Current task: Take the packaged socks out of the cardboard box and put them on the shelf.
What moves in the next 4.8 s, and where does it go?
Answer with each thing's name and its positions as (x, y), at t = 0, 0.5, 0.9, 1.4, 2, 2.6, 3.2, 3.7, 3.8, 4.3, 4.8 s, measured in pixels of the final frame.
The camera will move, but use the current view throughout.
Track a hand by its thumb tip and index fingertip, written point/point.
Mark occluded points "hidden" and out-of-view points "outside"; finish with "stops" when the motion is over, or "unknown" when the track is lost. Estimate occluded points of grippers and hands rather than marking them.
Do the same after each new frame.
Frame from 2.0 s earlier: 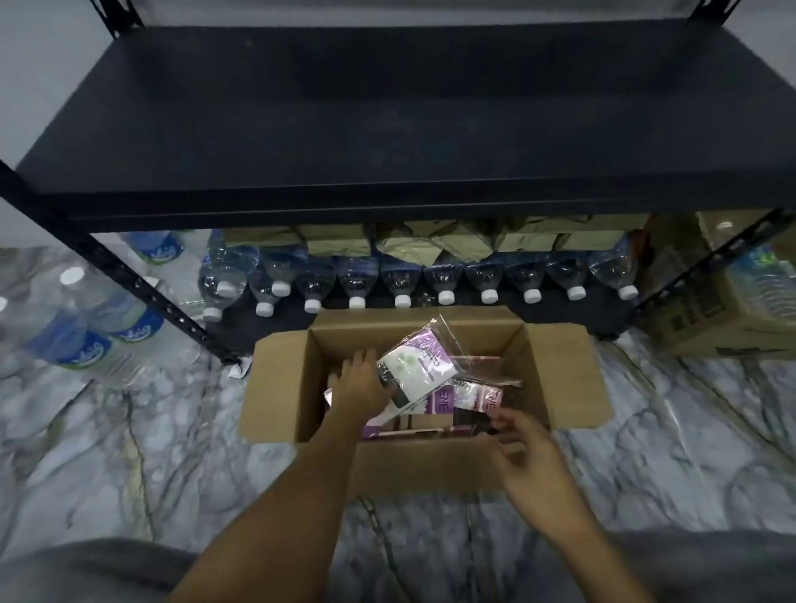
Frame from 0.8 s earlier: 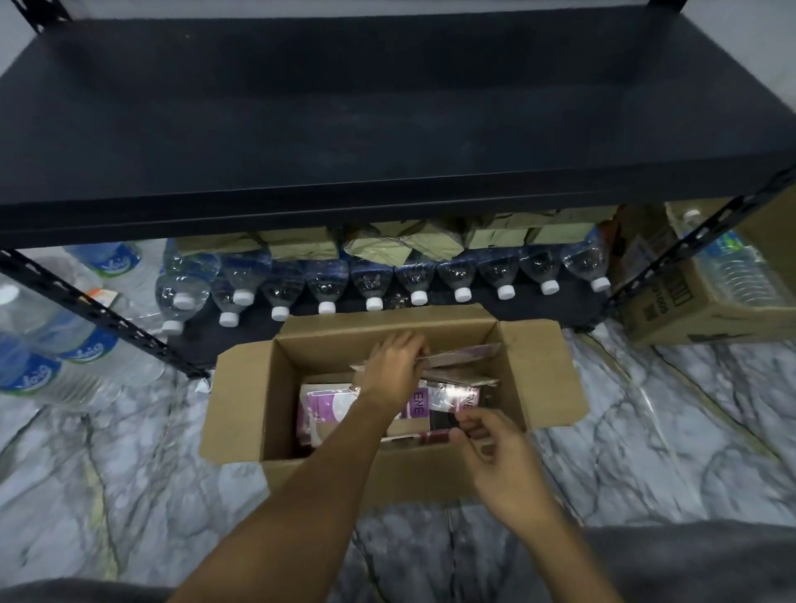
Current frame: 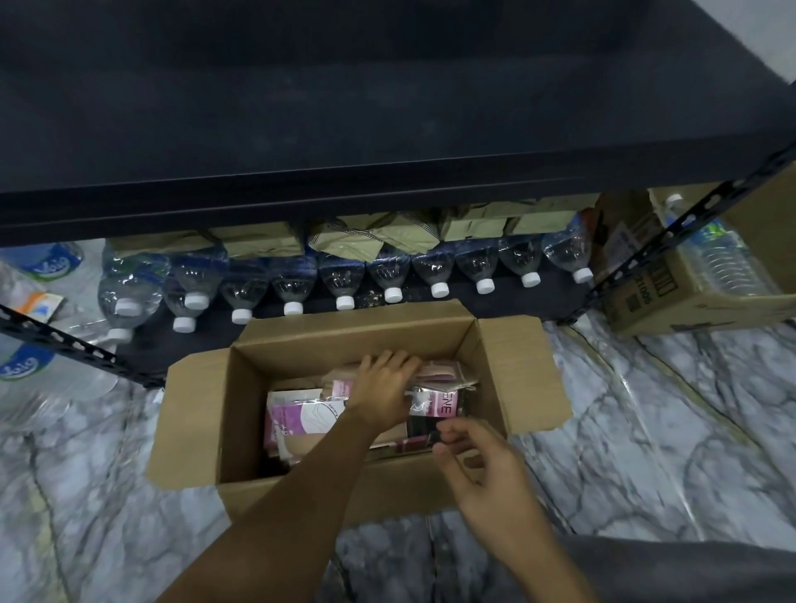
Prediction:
purple and cream sock packs: (427, 372) (411, 361) (325, 343) (183, 383) (203, 383) (188, 377) (192, 374) (96, 325) (26, 275) outside (51, 82)
pink packs of black socks: hidden hidden hidden hidden hidden (353, 430) (354, 420) (340, 371) (326, 332) (138, 45) (128, 114)
left hand: (409, 396)/(419, 363) (396, 371)/(396, 362) (298, 368)/(294, 369) (145, 416)/(124, 406) (172, 409)/(149, 401) (156, 409)/(133, 406) (158, 409)/(136, 399) outside outside outside (90, 94)/(47, 50)
right hand: (435, 447)/(434, 433) (428, 437)/(429, 427) (401, 426)/(403, 407) (359, 415)/(363, 395) (367, 444)/(361, 444) (348, 403)/(351, 386) (359, 418)/(362, 399) (383, 375)/(384, 359) (376, 342)/(376, 322) (166, 11)/(167, 42) (141, 57)/(135, 63)

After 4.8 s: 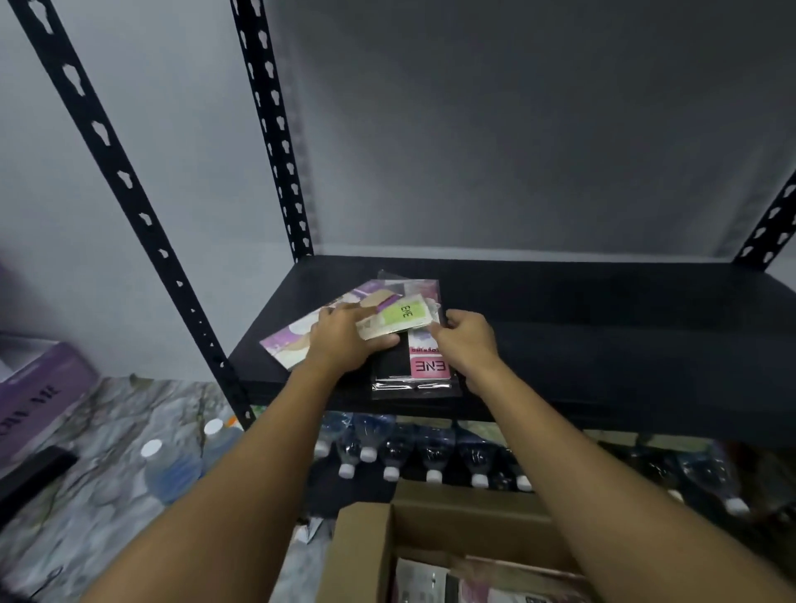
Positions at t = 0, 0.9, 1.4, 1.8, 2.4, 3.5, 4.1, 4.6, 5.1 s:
white and coral sock packs: hidden (530, 592) (530, 592) (530, 592) (519, 571) (517, 558) (530, 541) (531, 536) (525, 520)
left hand: (397, 336)/(373, 308) (488, 578)/(478, 538) outside/(490, 579) outside/(485, 588) outside/(464, 585) outside/(444, 562) outside/(483, 563) outside outside/(468, 589)
right hand: (434, 326)/(428, 326) (555, 586)/(553, 549) outside/(549, 581) outside/(538, 599) outside/(542, 578) (555, 572)/(553, 564) (580, 553)/(575, 541) (579, 549)/(574, 532) (575, 530)/(571, 517)

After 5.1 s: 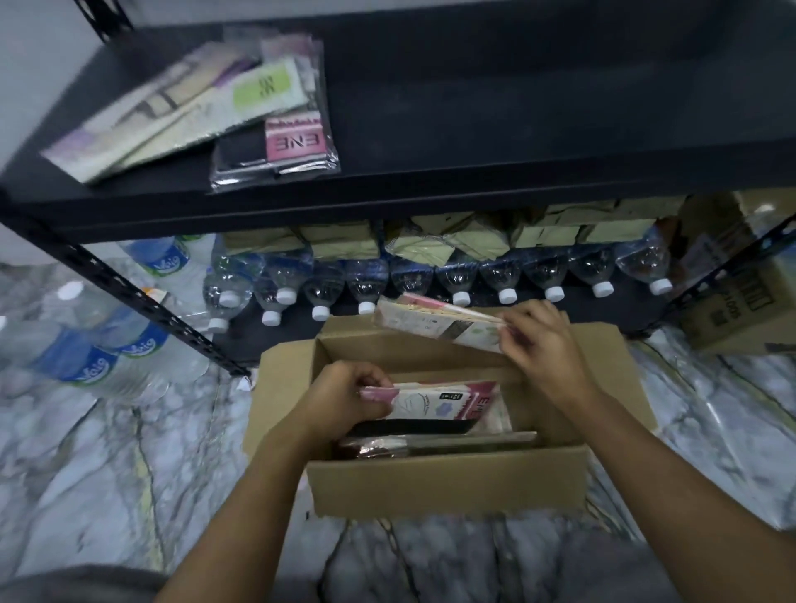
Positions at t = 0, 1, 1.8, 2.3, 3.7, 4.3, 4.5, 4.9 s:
white and coral sock packs: (444, 323) outside (241, 66) stops
pink packs of black and tan socks: (423, 409) outside (134, 149) stops
cream and green sock packs: hidden hidden (463, 447) (463, 447) (455, 428) (423, 405) (416, 412) (416, 415)
left hand: (390, 412)/(391, 398) (1, 102)/outside (262, 236)/(224, 168) (396, 387)/(375, 341) (390, 418)/(387, 390) (374, 415)/(363, 381) stops
right hand: (500, 327)/(498, 317) (286, 6)/outside (301, 165)/(300, 121) (448, 372)/(448, 332) (474, 433)/(469, 418) (426, 404)/(426, 392) (418, 407)/(418, 380) (419, 415)/(427, 386)

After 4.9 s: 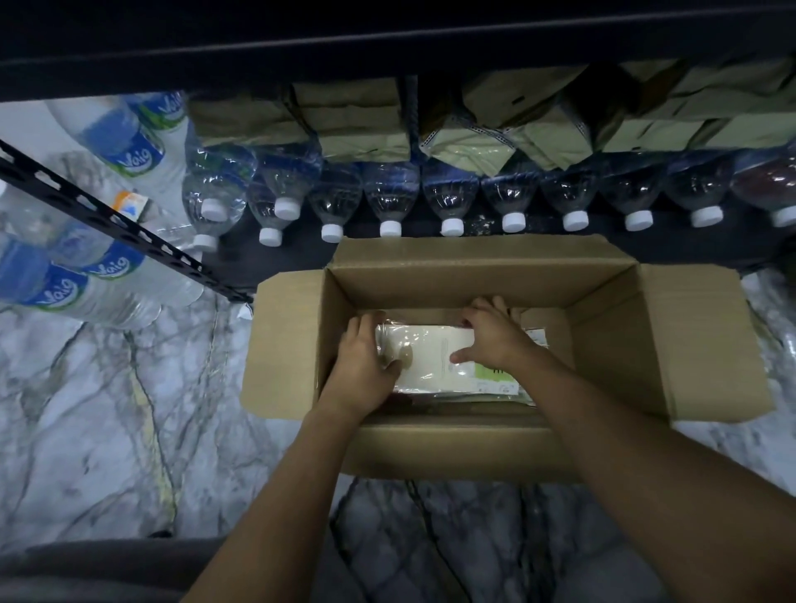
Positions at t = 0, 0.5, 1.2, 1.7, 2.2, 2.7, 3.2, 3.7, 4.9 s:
cream and green sock packs: (444, 359) (513, 327) (515, 306) (527, 289) (548, 265) (574, 145) outside outside outside
pink packs of beige socks: hidden (438, 365) (452, 367) (453, 367) (439, 373) outside hidden outside hidden
left hand: (400, 359)/(382, 319) (412, 369)/(387, 321) (422, 383)/(415, 330) (429, 384)/(425, 337) (376, 389)/(390, 381) outside/(42, 578) unknown
right hand: (448, 360)/(458, 326) (531, 334)/(531, 314) (542, 311)/(555, 304) (557, 300)/(561, 277) (595, 293)/(610, 251) outside unknown

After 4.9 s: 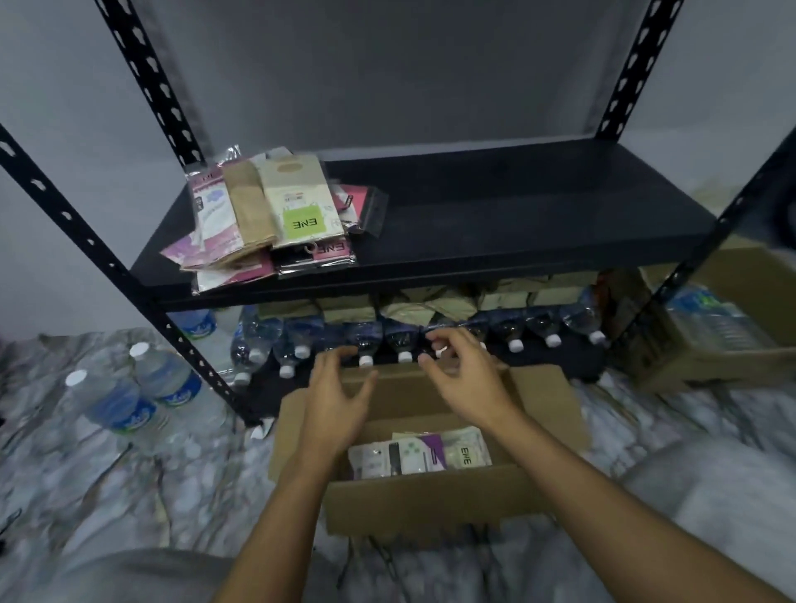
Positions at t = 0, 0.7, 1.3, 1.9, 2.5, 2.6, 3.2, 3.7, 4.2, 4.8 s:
white and purple sock packs: (398, 456) (398, 456) (401, 457) (427, 458) (429, 462) (431, 460) (441, 401) (470, 373) (477, 365) (461, 352)
light green pack of peach socks: (465, 450) (465, 450) (465, 450) (465, 450) (465, 450) (465, 450) (465, 450) (436, 442) (446, 446) (423, 431)
left hand: (376, 369)/(358, 347) (395, 447)/(384, 426) (391, 453)/(383, 429) (382, 438)/(371, 421) (380, 439)/(372, 419) (380, 438)/(372, 419) (367, 417)/(374, 403) (416, 451)/(411, 425) (431, 461)/(432, 423) (411, 447)/(413, 430)
right hand: (420, 354)/(425, 334) (457, 439)/(457, 425) (428, 454)/(421, 425) (463, 446)/(454, 432) (462, 460)/(459, 440) (465, 461)/(459, 441) (477, 409)/(478, 400) (510, 396)/(506, 377) (511, 386)/(508, 373) (496, 377)/(497, 365)

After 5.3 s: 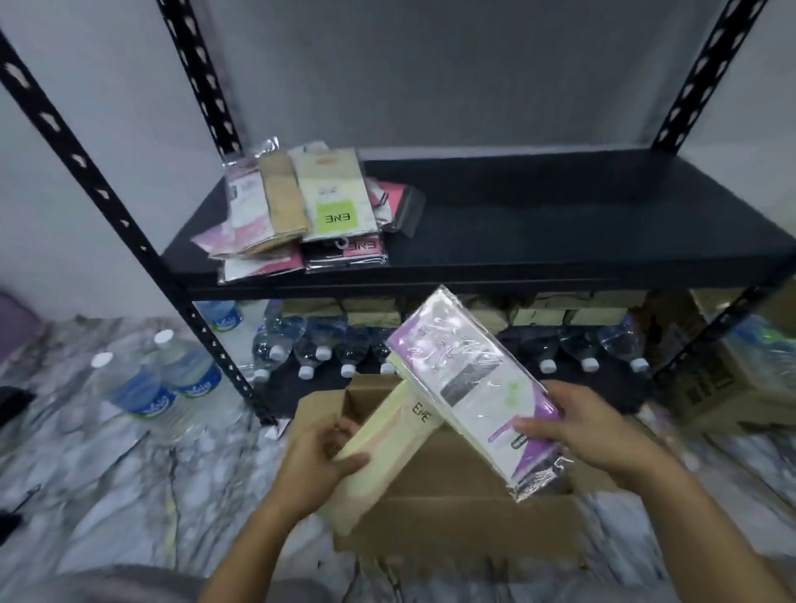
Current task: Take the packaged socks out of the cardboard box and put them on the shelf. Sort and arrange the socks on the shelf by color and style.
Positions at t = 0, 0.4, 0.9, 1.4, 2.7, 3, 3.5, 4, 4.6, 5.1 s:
white and purple sock packs: (473, 385) (412, 348) (365, 192) (319, 154) (301, 162) (301, 162) (301, 162) (312, 166) (311, 178) (314, 176)
light green pack of peach socks: (383, 454) (263, 457) (171, 243) (253, 172) (254, 188) stops
left hand: (367, 461)/(359, 442) (250, 469)/(230, 449) (156, 260)/(139, 243) (238, 175)/(227, 176) (270, 212)/(237, 180) (276, 216)/(249, 189) (264, 191)/(255, 173) (260, 205)/(252, 184) (263, 217)/(222, 189) (252, 217)/(221, 192)
right hand: (513, 431)/(509, 410) (456, 421)/(463, 386) (397, 229)/(393, 224) (327, 160)/(341, 159) (344, 218)/(356, 184) (344, 206)/(353, 175) (349, 192)/(344, 162) (356, 189)/(332, 165) (347, 214)/(322, 182) (351, 197)/(334, 178)

